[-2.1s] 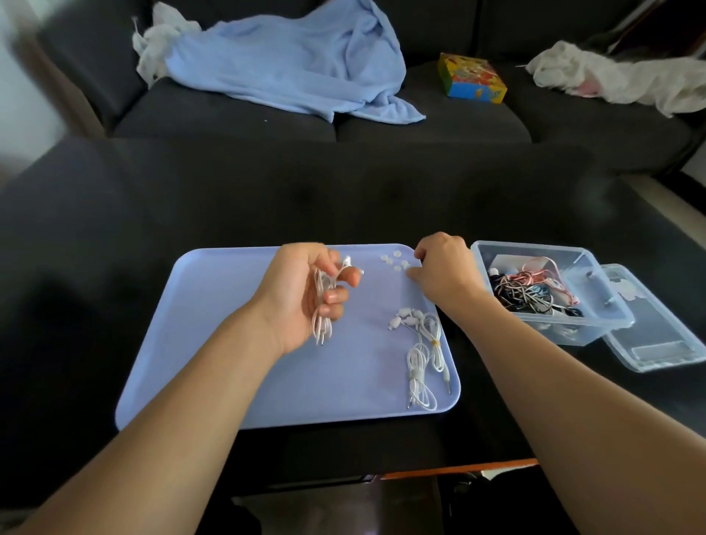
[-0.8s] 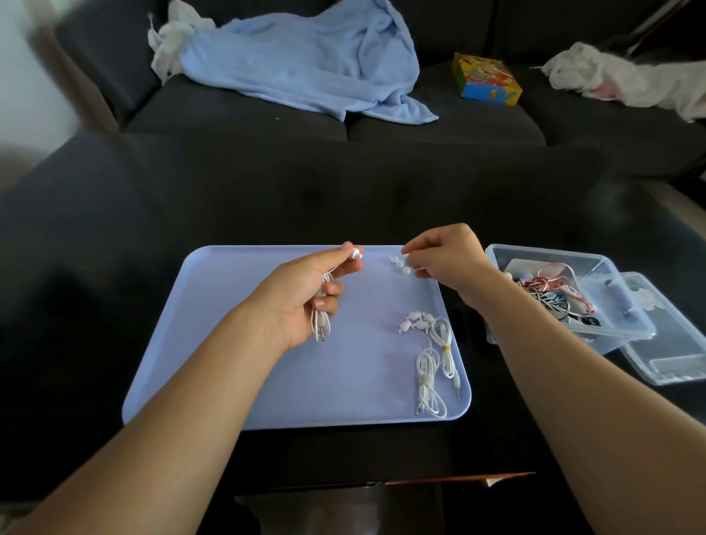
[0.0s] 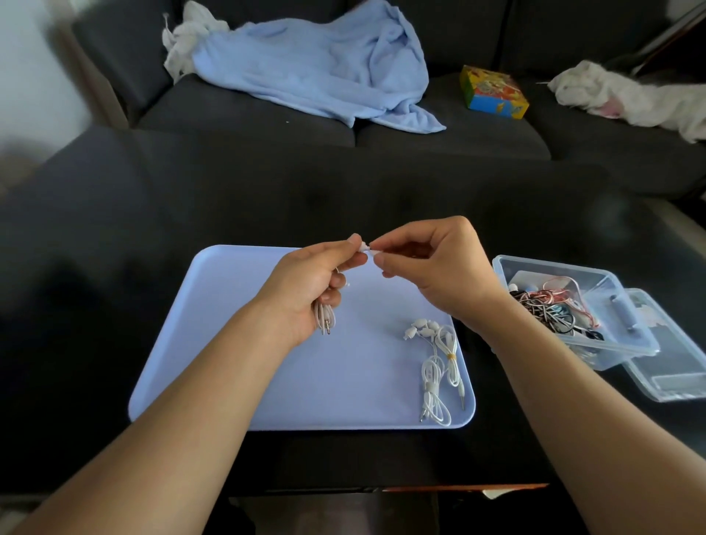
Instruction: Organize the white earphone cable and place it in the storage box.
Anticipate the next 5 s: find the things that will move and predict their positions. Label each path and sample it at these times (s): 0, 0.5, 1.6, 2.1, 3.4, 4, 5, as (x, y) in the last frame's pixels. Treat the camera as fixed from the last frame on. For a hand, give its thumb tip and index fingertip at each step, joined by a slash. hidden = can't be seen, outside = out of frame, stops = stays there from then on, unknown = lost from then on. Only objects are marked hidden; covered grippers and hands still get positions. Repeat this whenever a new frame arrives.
white coiled earphones: (324, 311) (326, 312) (307, 319) (314, 320) (315, 320) (321, 323) (319, 316)
small white ear tip: (372, 252) (370, 251) (373, 269) (374, 265) (377, 270) (382, 268) (385, 257)
left hand: (359, 240)/(365, 251) (362, 243)/(371, 255) (365, 264)/(377, 276) (370, 259)/(381, 275) (376, 264)/(383, 272) (379, 266)/(386, 280) (370, 261)/(379, 260)
right hand: (377, 256)/(371, 248) (373, 255)/(371, 249) (380, 272)/(377, 258) (379, 270)/(381, 258) (368, 281)/(360, 262) (378, 275)/(367, 263) (393, 267)/(381, 249)

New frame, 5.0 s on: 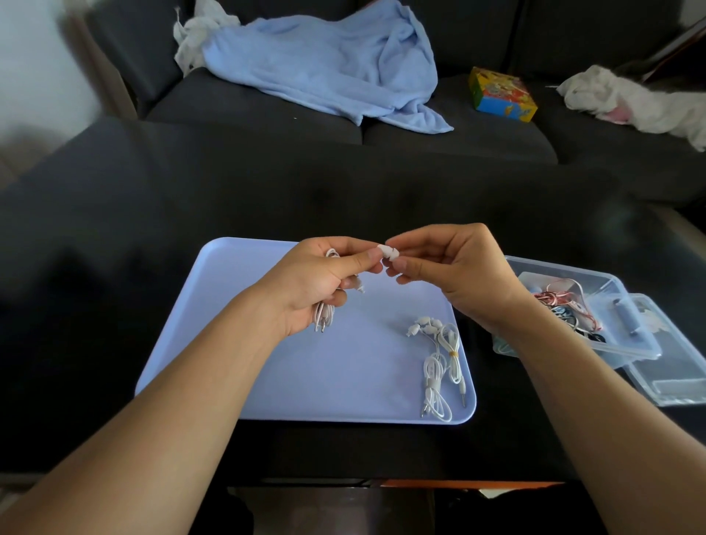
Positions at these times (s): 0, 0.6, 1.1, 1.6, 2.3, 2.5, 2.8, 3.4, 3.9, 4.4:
white coiled earphones: (324, 309) (333, 306) (335, 295) (334, 305) (327, 276) (338, 279) (334, 297) (331, 297) stops
small white ear tip: (392, 253) (376, 228) (355, 232) (332, 237) (321, 234) (317, 233) stops
small white ear tip: hidden (419, 262) (419, 262) (400, 255) (363, 240) (369, 230) (380, 223) (379, 241) stops
left hand: (376, 256)/(385, 255) (371, 240)/(375, 247) (364, 243)/(343, 246) (367, 262)/(327, 256) (341, 223)/(320, 243) (353, 239)/(347, 242) (366, 234)/(375, 245) (368, 240)/(374, 237) stops
right hand: (399, 263)/(388, 245) (431, 225)/(417, 225) (414, 279)/(420, 273) (411, 270)/(415, 278) (363, 249)/(361, 247) (367, 240)/(368, 238) (377, 232)/(376, 231) (382, 243)/(380, 242) stops

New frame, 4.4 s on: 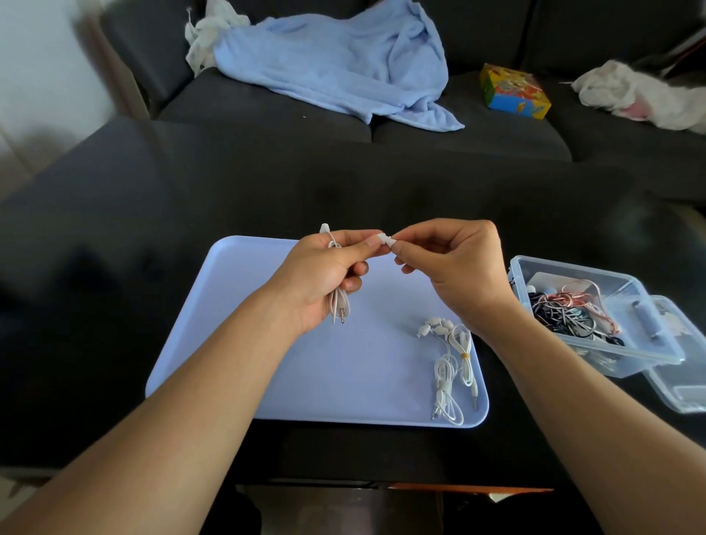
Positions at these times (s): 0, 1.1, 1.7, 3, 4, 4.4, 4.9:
white coiled earphones: (339, 298) (316, 311) (332, 304) (334, 305) (336, 311) stops
small white ear tip: (324, 227) (346, 239) (338, 224) (332, 232) (343, 244) (341, 246) (338, 248)
small white ear tip: (390, 242) (395, 281) (396, 260) (391, 256) (395, 260) hidden hidden
left hand: (377, 242)/(385, 241) (377, 281)/(386, 283) (385, 255)/(392, 255) (389, 251)/(398, 253) (393, 258)/(399, 273) (392, 264)/(396, 271) (391, 276)/(393, 274)
right hand: (395, 240)/(392, 240) (400, 283)/(390, 281) (403, 263)/(395, 262) (396, 257)/(394, 253) (391, 267)/(380, 252) (388, 271)/(370, 254) (391, 284)/(374, 273)

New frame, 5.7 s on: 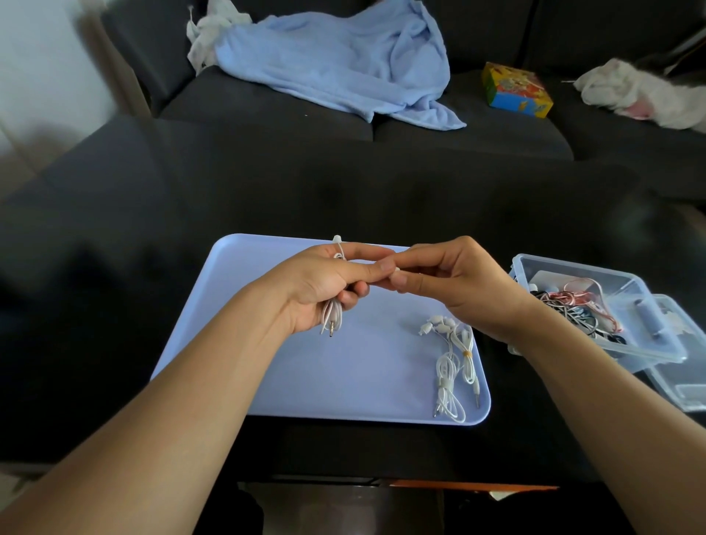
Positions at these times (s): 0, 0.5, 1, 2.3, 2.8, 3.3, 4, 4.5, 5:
white coiled earphones: (332, 309) (329, 309) (334, 307) (339, 300) (338, 300) (346, 272) (490, 322) (615, 278) (618, 298)
small white ear tip: (336, 238) (334, 240) (338, 237) (333, 223) (330, 217) (342, 217) hidden hidden hidden
small white ear tip: hidden hidden (396, 268) (400, 251) (402, 249) (404, 257) hidden hidden hidden
left hand: (395, 269)/(397, 262) (387, 275)/(392, 261) (393, 270)/(399, 258) (393, 261)/(397, 246) (393, 248)/(392, 239) (401, 257)/(398, 250) (474, 261)/(499, 281) (534, 300)/(539, 303) (491, 296)/(485, 290)
right hand: (397, 278)/(380, 267) (387, 281)/(373, 271) (392, 272)/(377, 259) (405, 256)/(404, 237) (419, 238)/(406, 236) (414, 254)/(405, 253) (486, 268)/(499, 279) (593, 278)/(592, 274) (604, 294)/(615, 280)

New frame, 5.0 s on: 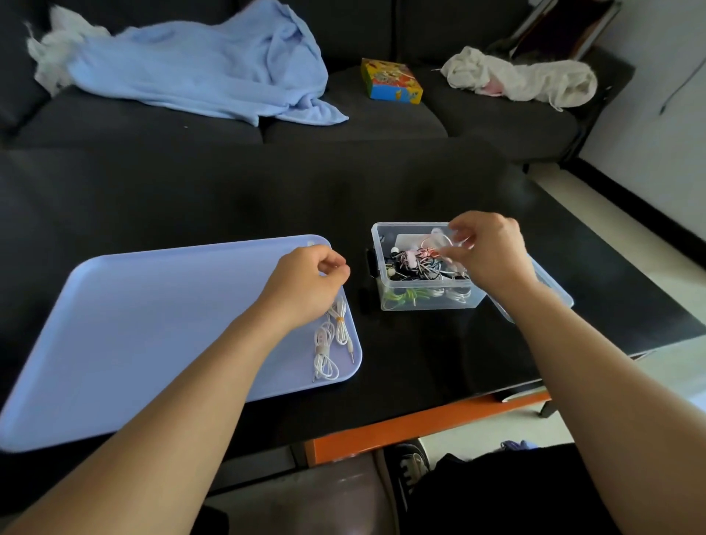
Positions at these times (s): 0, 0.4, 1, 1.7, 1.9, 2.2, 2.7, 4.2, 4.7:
white coiled earphones: (439, 243) (426, 252) stops
white earphones with pale tie: (324, 350) (324, 350) (326, 344) (221, 296) (205, 310) (197, 310) (207, 302) stops
small white ear tip: hidden (310, 243) (310, 243) (310, 243) (310, 243) (307, 243) (259, 228) (246, 231) (236, 238)
left hand: (344, 263)/(343, 260) (318, 306)/(305, 282) (354, 346)/(312, 342) (237, 269)/(256, 273) (240, 248)/(254, 268) (225, 257)/(242, 258) (229, 239)/(242, 230) (223, 233)/(235, 233) (230, 229)/(239, 234)
right hand: (442, 243)/(449, 230) (452, 254)/(446, 269) (337, 307)/(351, 301) (311, 249)/(318, 245) (322, 250)/(321, 251) (316, 245)/(314, 247) (264, 229)/(258, 225) (254, 235)/(245, 224) (239, 242)/(237, 218)

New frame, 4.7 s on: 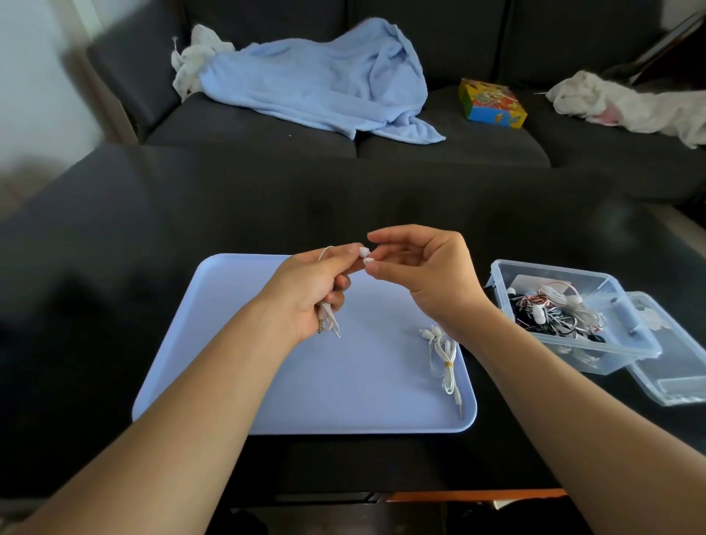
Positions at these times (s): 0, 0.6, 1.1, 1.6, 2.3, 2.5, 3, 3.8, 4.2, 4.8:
white earphones with pale tie: (327, 314) (323, 313) (318, 313) (315, 318) (321, 319) (325, 330) (327, 322) (338, 318) (335, 318) (313, 332)
small white ear tip: (368, 260) (370, 252) (374, 255) (377, 266) (379, 261) (383, 260) (378, 252) (369, 243) (366, 245) (331, 248)
left hand: (360, 249)/(367, 255) (360, 249)/(366, 251) (362, 255)/(369, 256) (370, 267)/(376, 269) (370, 259)/(381, 262) (375, 267)/(385, 274) (373, 256)/(378, 263) (369, 248)/(376, 255) (366, 249)/(373, 257) (348, 271)/(355, 263)
right hand: (371, 265)/(371, 240) (378, 254)/(378, 239) (381, 257)/(381, 240) (385, 269)/(384, 251) (387, 265)/(384, 247) (390, 261)/(387, 248) (384, 260)/(378, 242) (368, 255)/(369, 232) (369, 255)/(366, 234) (427, 276)/(426, 262)

